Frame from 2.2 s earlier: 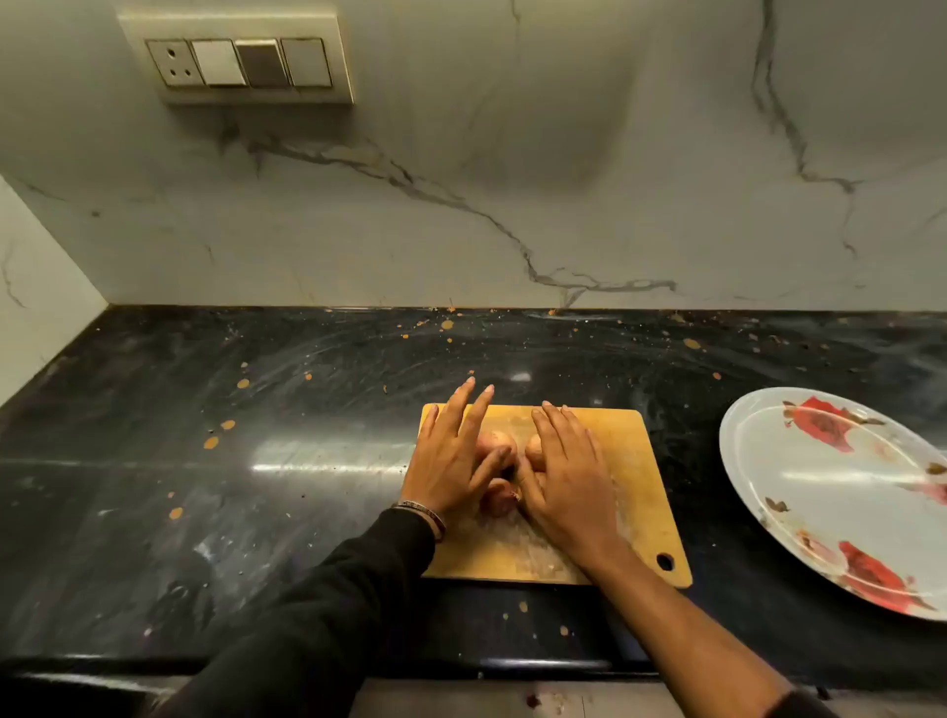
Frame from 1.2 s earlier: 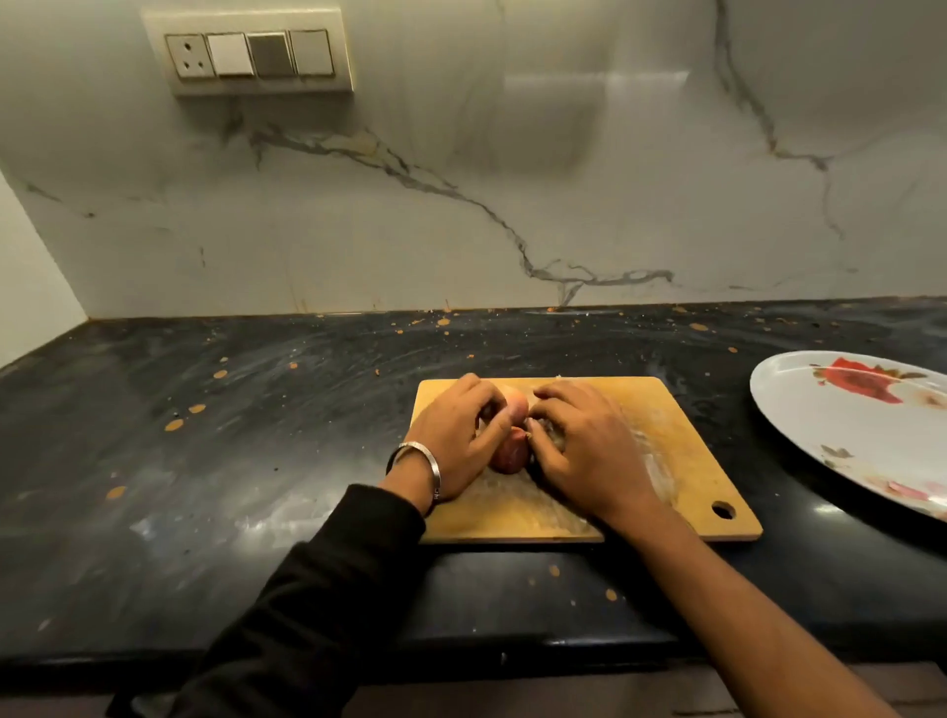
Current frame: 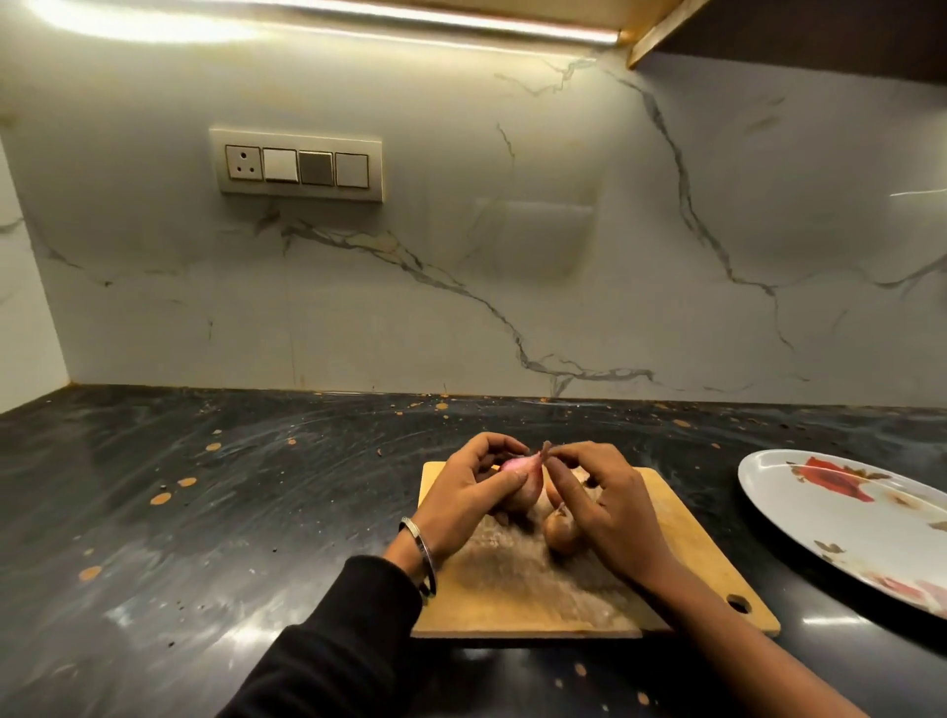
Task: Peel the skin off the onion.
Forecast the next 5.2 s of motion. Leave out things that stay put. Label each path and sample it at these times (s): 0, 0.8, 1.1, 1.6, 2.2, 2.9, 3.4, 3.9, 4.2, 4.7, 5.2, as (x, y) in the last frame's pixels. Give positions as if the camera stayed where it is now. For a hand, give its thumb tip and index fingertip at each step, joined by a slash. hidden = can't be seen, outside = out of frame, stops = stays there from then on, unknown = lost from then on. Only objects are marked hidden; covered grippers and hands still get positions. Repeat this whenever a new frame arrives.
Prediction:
small red onion: (519, 483) (546, 437) (536, 452) (504, 464) (530, 471) (487, 441) (532, 447) (547, 446) (565, 444) (566, 443) (554, 444)
left hand: (522, 470)/(525, 453) (579, 440)/(567, 413) (553, 447)/(551, 429) (512, 408)/(520, 451) (542, 429)/(532, 448) (489, 399)/(503, 427) (525, 422)/(528, 428) (518, 431)/(531, 427) (542, 429)/(531, 441) (540, 420)/(531, 455) (535, 429)/(537, 458)
right hand: (551, 463)/(541, 458) (569, 422)/(567, 416) (555, 433)/(555, 430) (535, 450)/(536, 458) (549, 431)/(567, 463) (531, 484)/(523, 474) (523, 476)/(546, 442) (566, 434)/(531, 442) (575, 401)/(535, 452) (551, 432)/(546, 441) (539, 466)/(541, 425)

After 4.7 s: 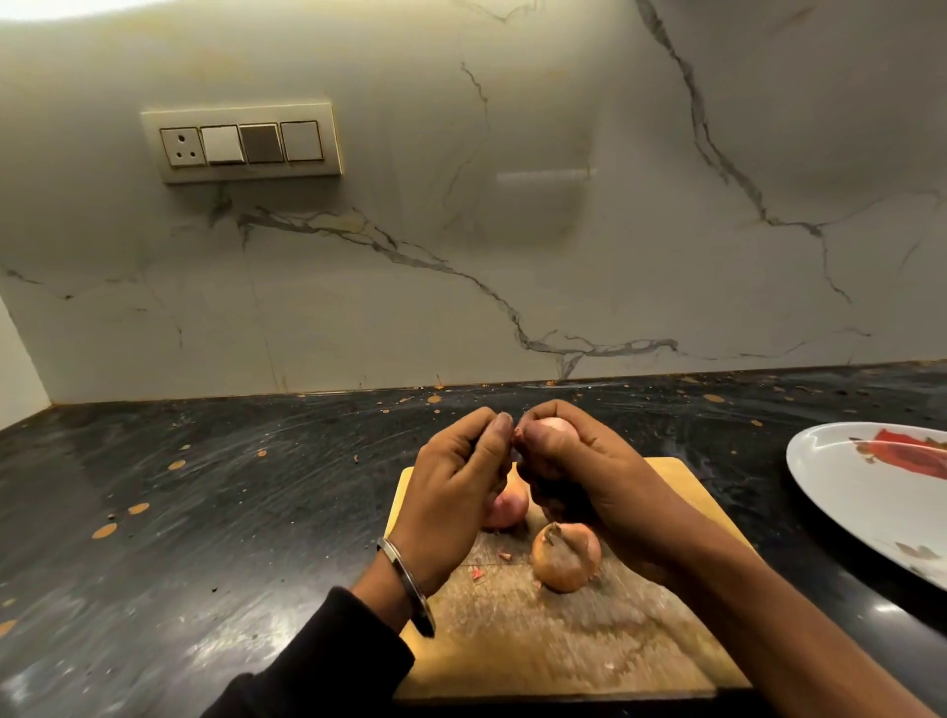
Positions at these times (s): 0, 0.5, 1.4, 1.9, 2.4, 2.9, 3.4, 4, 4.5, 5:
small red onion: (550, 443) (538, 444) (559, 452) (546, 445) (547, 452) (566, 430) (566, 431) (517, 433) (513, 450) (518, 459)
left hand: (509, 418)/(504, 462) (505, 428)/(512, 466) (519, 441)/(513, 474) (508, 445)/(499, 474) (489, 436)/(482, 469) (520, 477)/(499, 511) (517, 533)/(501, 510) (523, 463)/(512, 418) (539, 475)/(511, 430) (545, 484)/(520, 431)
right hand: (521, 434)/(519, 445) (518, 473)/(515, 423) (550, 421)/(533, 439) (519, 434)/(520, 430) (517, 450)/(513, 455) (544, 421)/(542, 427) (547, 425)/(539, 418) (531, 437)/(521, 410) (534, 433)/(526, 430) (540, 443)/(532, 438)

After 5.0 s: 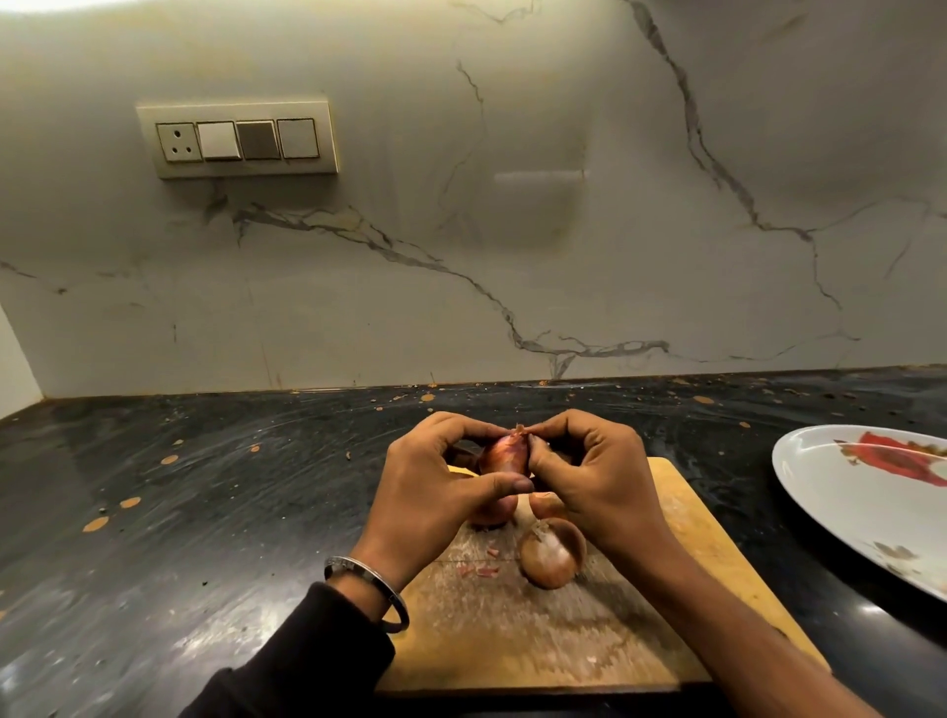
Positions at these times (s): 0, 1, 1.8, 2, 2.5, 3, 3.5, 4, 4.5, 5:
left hand: (532, 482)/(509, 429) (507, 471)/(518, 427) (518, 471)/(525, 433) (536, 478)/(521, 433) (527, 490)/(500, 430) (515, 480)/(507, 435) (526, 487)/(498, 430) (525, 484)/(514, 425) (526, 480)/(523, 421) (516, 476)/(523, 425)
right hand: (529, 442)/(521, 436) (526, 446)/(525, 436) (534, 443)/(531, 453) (538, 436)/(534, 449) (518, 450)/(518, 441) (527, 441)/(534, 444) (517, 442)/(524, 441) (535, 433)/(529, 446) (539, 433)/(542, 442) (533, 440)/(531, 444)

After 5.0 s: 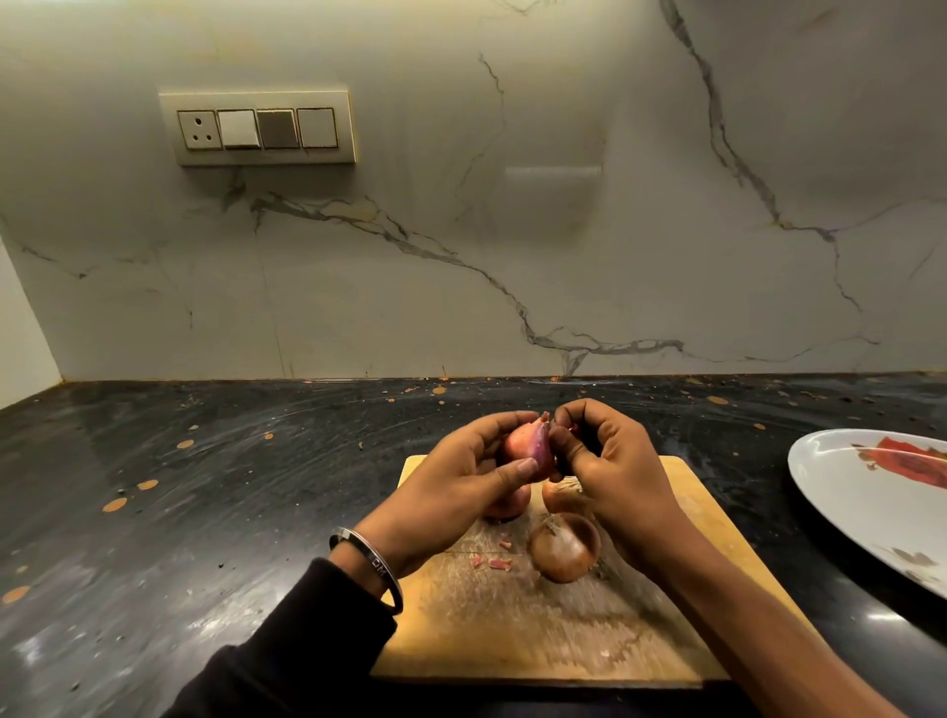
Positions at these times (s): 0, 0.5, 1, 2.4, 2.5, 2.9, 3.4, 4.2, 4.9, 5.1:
small red onion: (530, 449) (493, 412) (486, 402) (520, 426) (517, 426) (519, 439) (527, 439) stops
left hand: (532, 469)/(539, 419) (505, 432)/(498, 388) (462, 402)/(486, 377) (516, 435)/(529, 405) (511, 428)/(526, 400) (499, 418)/(540, 429) (513, 433)/(527, 413) (505, 416)/(534, 422) (535, 448)/(545, 413) (542, 462)/(544, 412)
right hand: (549, 434)/(547, 438) (547, 432)/(544, 435) (500, 487)/(495, 497) (536, 441)/(536, 401) (539, 436)/(537, 401) (548, 438)/(547, 424) (555, 433)/(548, 431) (555, 428)/(552, 421) (565, 436)/(553, 435) (566, 437)/(557, 439)

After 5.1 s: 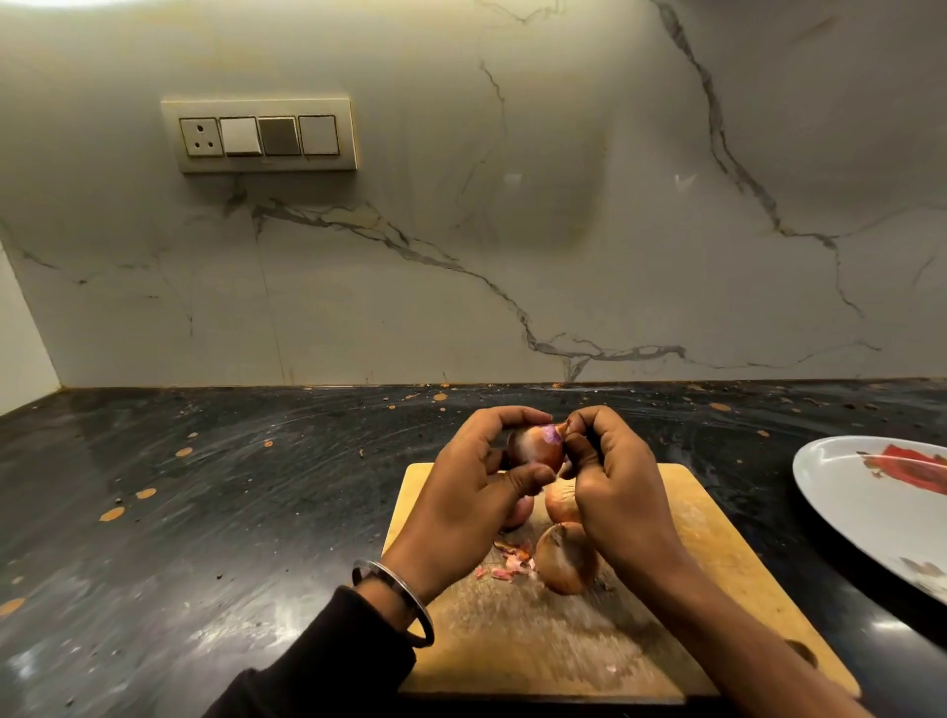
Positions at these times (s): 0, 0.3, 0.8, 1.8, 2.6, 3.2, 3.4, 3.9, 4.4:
small red onion: (536, 450) (532, 453) (527, 448) (517, 447) (524, 454) (520, 444) (519, 453) (511, 439) (490, 421)
left hand: (546, 472)/(548, 420) (551, 481)/(540, 425) (531, 456)/(534, 423) (544, 478)/(525, 425) (559, 497)/(538, 432) (518, 450)/(530, 418) (521, 461)/(533, 427) (545, 461)/(513, 416) (482, 414)/(491, 403)
right hand: (570, 446)/(561, 448) (564, 441)/(553, 439) (550, 440)/(552, 432) (543, 439)/(536, 447) (556, 453)/(551, 452) (542, 443)/(544, 429) (537, 453)/(543, 451) (550, 457)/(551, 455) (533, 488)/(515, 475)

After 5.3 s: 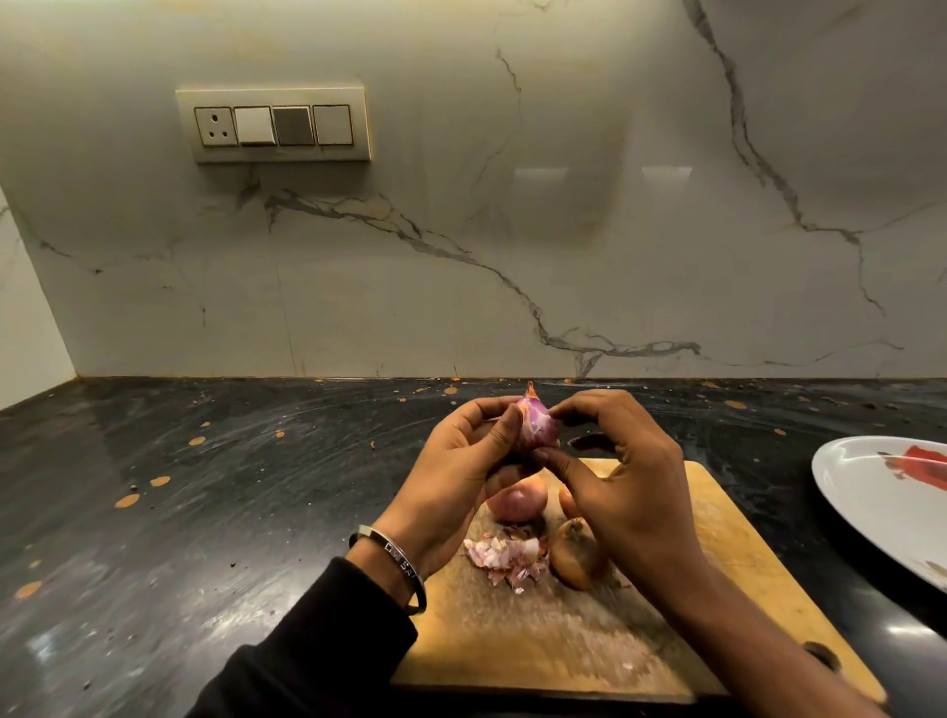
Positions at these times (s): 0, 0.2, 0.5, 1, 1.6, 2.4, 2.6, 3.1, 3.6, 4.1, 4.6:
small red onion: (533, 425) (534, 430) (536, 437) (531, 435) (506, 414) (529, 432) (532, 436) (521, 427) (532, 432) (551, 427) (540, 442)
left hand: (510, 414)/(525, 406) (518, 421)/(529, 411) (528, 429)/(536, 413) (511, 412)/(543, 423) (482, 391)/(521, 407) (518, 424)/(539, 415) (519, 426)/(537, 419) (504, 401)/(520, 400) (515, 412)/(521, 420) (546, 445)/(529, 408) (529, 455)/(518, 436)
right hand: (537, 454)/(549, 418) (541, 460)/(553, 433) (546, 467)/(552, 448) (570, 466)/(554, 440) (534, 467)/(520, 450) (543, 456)/(551, 432) (546, 455)/(553, 431) (532, 438)/(539, 410) (536, 459)/(529, 403) (560, 434)/(542, 398) (551, 452)/(533, 416)

